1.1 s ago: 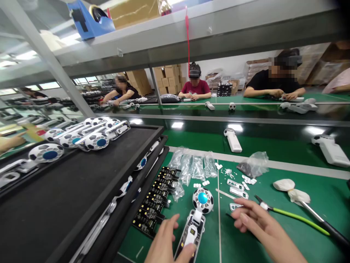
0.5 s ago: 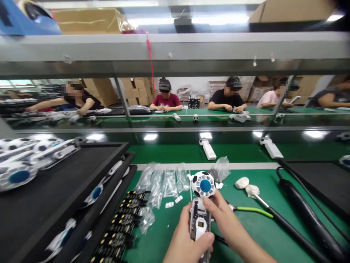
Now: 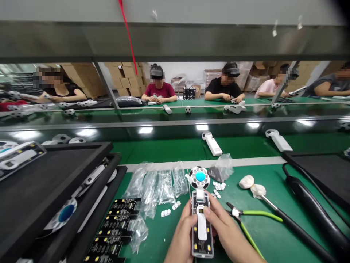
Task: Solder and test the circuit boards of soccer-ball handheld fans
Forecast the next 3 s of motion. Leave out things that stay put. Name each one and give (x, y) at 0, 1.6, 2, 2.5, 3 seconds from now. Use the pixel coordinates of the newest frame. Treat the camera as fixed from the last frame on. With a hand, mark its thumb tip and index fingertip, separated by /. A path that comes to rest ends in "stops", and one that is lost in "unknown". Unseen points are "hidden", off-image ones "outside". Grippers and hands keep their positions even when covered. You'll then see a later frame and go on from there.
left hand: (197, 213)/(195, 197) (200, 220)/(196, 202) (203, 225)/(196, 201) (208, 232)/(199, 199) (209, 231)/(200, 199)

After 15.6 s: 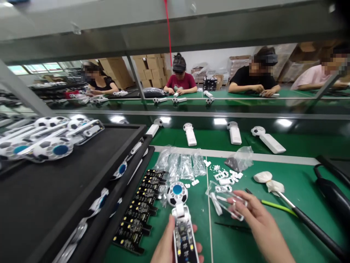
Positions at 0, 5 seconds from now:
clear plastic fan cover: (227, 202) (245, 217)
black electric screwdriver: (335, 201) outside
right hand: (238, 201)/(234, 194) (320, 184)/(330, 192)

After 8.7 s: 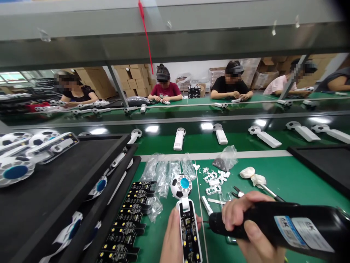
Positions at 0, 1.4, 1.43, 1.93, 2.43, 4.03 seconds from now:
soccer-ball handheld fan: (186, 217) (184, 224) stops
black electric screwdriver: (282, 226) (265, 234) (264, 234) (259, 235) (265, 240) outside
left hand: (178, 209)/(189, 212) (173, 215)/(188, 220) (174, 215)/(189, 221) (176, 216)/(189, 224) (181, 219)/(189, 222) (172, 215)/(186, 215)
right hand: (253, 219)/(253, 199) (263, 240)/(258, 209) (262, 241)/(258, 209) (253, 240)/(251, 214) (246, 247)/(249, 222) outside

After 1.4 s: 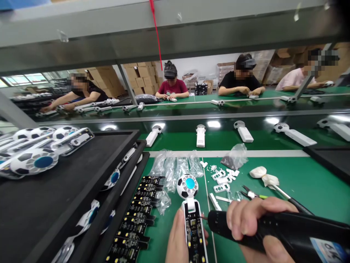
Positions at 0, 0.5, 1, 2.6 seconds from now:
black electric screwdriver: (282, 234) (276, 234) (282, 240) outside
left hand: (183, 209)/(197, 215) (185, 210)/(197, 218) (190, 213)/(197, 217) (181, 209)/(195, 210)
right hand: (280, 241)/(274, 208) (269, 239)/(266, 213) (261, 245)/(264, 220) outside

